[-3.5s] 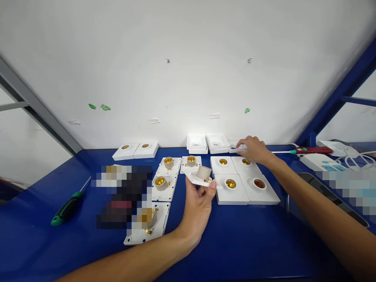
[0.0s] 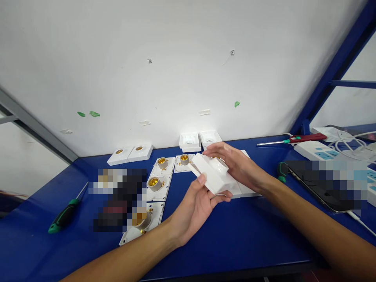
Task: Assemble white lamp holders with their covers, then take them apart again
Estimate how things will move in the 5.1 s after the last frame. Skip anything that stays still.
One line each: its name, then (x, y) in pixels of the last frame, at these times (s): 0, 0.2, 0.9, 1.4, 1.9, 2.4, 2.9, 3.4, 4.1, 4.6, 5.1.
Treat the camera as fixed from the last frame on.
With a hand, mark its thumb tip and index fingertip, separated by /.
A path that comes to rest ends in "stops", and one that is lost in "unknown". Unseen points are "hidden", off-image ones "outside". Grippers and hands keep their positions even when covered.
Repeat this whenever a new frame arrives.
white lamp holder base with brass socket: (204, 177) (201, 175) (203, 177) (202, 178) (201, 177) (194, 168) (195, 168) (194, 169) (197, 166) (194, 166) (197, 162)
white square cover with round hole: (213, 172) (208, 170) (206, 171) (206, 169) (205, 170) (197, 163) (198, 163) (197, 164) (198, 162) (194, 161) (199, 155)
left hand: (208, 175)/(221, 174) (202, 168)/(218, 170) (202, 170)/(220, 171) (201, 168)/(219, 168) (198, 166)/(217, 166) (196, 163)/(209, 169) (198, 164)/(214, 171) (196, 163)/(211, 164) (190, 158)/(211, 160) (183, 156)/(207, 162) (206, 168)/(195, 152)
right hand: (218, 150)/(207, 153) (215, 186)/(200, 159) (212, 185)/(198, 159) (214, 186)/(200, 158) (214, 184)/(198, 154) (204, 178)/(193, 154) (208, 172)/(194, 155) (205, 179)/(193, 156) (205, 174)/(199, 147) (209, 169)/(198, 151) (212, 162)/(208, 154)

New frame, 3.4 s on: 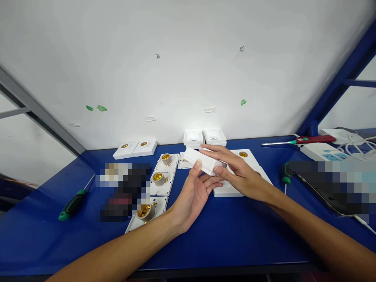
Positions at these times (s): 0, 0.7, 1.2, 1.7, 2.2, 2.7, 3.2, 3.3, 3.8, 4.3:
white lamp holder base with brass socket: (200, 164) (202, 162) (200, 162) (203, 158) (210, 158) (208, 162) (208, 164) (208, 162) (212, 161) (217, 163)
white square cover with round hole: (203, 160) (203, 158) (200, 157) (205, 152) (211, 154) (208, 159) (208, 161) (208, 158) (213, 159) (218, 162)
left hand: (202, 159)/(217, 161) (196, 154)/(216, 157) (189, 152)/(213, 158) (212, 165)/(200, 149) (201, 162)/(200, 155) (205, 166)/(202, 160) (206, 167)/(204, 162) (207, 167)/(201, 160) (220, 173)/(215, 166) (208, 168)/(221, 180)
right hand: (211, 175)/(199, 152) (211, 171)/(206, 143) (214, 165)/(205, 147) (217, 158)/(214, 151) (215, 159)/(216, 151) (220, 159)/(213, 155) (213, 165)/(212, 155) (213, 165)/(212, 155) (217, 152)/(212, 157) (221, 148)/(216, 154)

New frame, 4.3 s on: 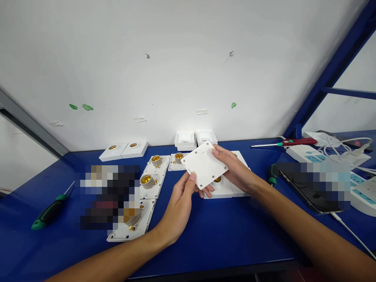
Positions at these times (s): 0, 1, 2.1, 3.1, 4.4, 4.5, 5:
white lamp holder base with brass socket: (204, 165) (195, 161) (221, 141) (253, 193) hidden hidden (258, 211)
white square cover with round hole: (206, 164) (201, 161) (226, 140) (247, 198) (253, 217) stops
white lamp holder base with brass socket: (178, 161) (178, 161) (178, 161) (178, 161) (178, 161) (177, 161) (189, 160)
left hand: (196, 170)/(209, 183) (193, 172)/(208, 198) (219, 203)/(228, 188) (216, 229)/(226, 229) (224, 233)/(223, 236) (224, 230)/(224, 234) (207, 183)/(197, 166)
right hand: (209, 150)/(204, 156) (204, 157)/(197, 152) (230, 131)/(227, 146) (237, 190)/(248, 188) (178, 161)/(176, 158) (177, 161)/(176, 158) (192, 150)/(198, 147)

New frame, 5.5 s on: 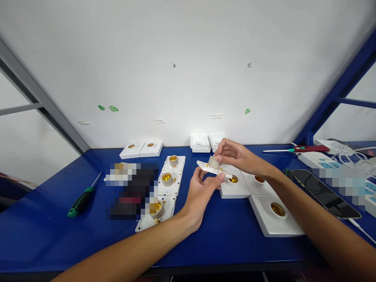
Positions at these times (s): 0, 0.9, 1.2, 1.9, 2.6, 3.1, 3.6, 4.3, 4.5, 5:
white lamp holder base with brass socket: (211, 166) (217, 174) (222, 180) (233, 191) (228, 185) (240, 180) (223, 171) (223, 172) (223, 171) (225, 174)
white square cover with round hole: (216, 139) (225, 131) (245, 150) (236, 177) (242, 176) (240, 182) (223, 165) (223, 166) (223, 166) (225, 168)
left hand: (224, 172)/(215, 167) (232, 186)/(212, 166) (238, 194)/(217, 166) (251, 203)/(236, 175) (246, 200)/(231, 172) (249, 204)/(233, 172) (230, 173)/(225, 166) (229, 174)/(223, 164) (229, 173)/(222, 164) (235, 178)/(224, 168)
right hand: (217, 157)/(220, 155) (234, 122)/(232, 126) (239, 136)/(239, 139) (224, 153)/(225, 163) (226, 148)/(230, 160) (226, 147)/(233, 162) (228, 169)/(219, 160) (230, 170)/(218, 162) (230, 170)/(217, 159) (234, 175)/(219, 160)

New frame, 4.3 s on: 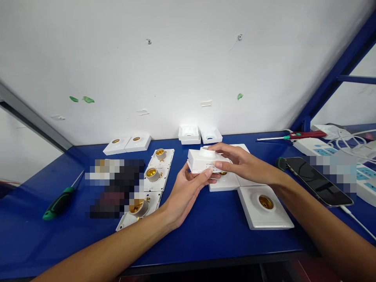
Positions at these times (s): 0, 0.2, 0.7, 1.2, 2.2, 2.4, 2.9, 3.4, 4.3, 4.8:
white lamp holder base with brass socket: (207, 166) (207, 165) (209, 168) (208, 166) (206, 162) (206, 164) (207, 162) (207, 162) (208, 162) (211, 157)
white square cover with round hole: (207, 160) (207, 159) (209, 162) (208, 160) (206, 157) (206, 158) (207, 157) (207, 158) (208, 157) (211, 153)
left hand: (213, 168)/(209, 157) (212, 168)/(208, 156) (218, 173)/(210, 161) (216, 170)/(209, 157) (209, 165)/(202, 154) (210, 166)/(203, 154) (209, 166)/(204, 153) (209, 166)/(202, 150) (211, 166)/(206, 153) (204, 165)/(199, 145)
right hand: (214, 164)/(203, 155) (214, 163)/(201, 152) (218, 169)/(203, 153) (218, 174)/(203, 146) (211, 170)/(197, 151) (209, 174)/(196, 151) (210, 170)/(196, 152) (209, 171)/(196, 153) (211, 167)/(198, 154) (214, 162)/(200, 146)

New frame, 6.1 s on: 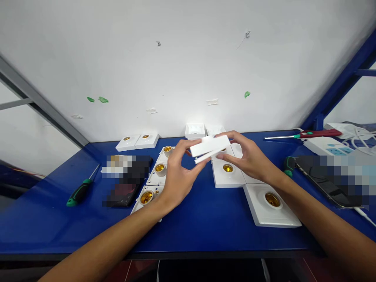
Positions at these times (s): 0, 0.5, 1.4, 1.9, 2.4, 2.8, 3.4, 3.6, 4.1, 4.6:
white lamp holder base with brass socket: (211, 154) (216, 161) (213, 158) (213, 156) (217, 151) (219, 153) (219, 160) (223, 164) (233, 199) (233, 200)
white square cover with round hole: (210, 146) (215, 153) (213, 156) (213, 154) (218, 155) (221, 156) (219, 158) (225, 169) (236, 205) (234, 203)
left hand: (210, 158)/(205, 143) (204, 160)/(210, 151) (201, 162)/(207, 160) (202, 162)/(205, 149) (204, 164)/(213, 160) (206, 167)/(218, 164) (207, 171)/(209, 152) (214, 177)/(221, 168) (223, 205)/(235, 202) (231, 250)/(234, 206)
right hand: (217, 154)/(216, 141) (222, 159)/(219, 147) (226, 163)/(220, 158) (223, 157)/(222, 152) (220, 157)/(222, 151) (222, 155)/(223, 151) (229, 149)/(223, 145) (237, 138)/(234, 133) (239, 138)/(235, 139) (234, 141)/(230, 145)

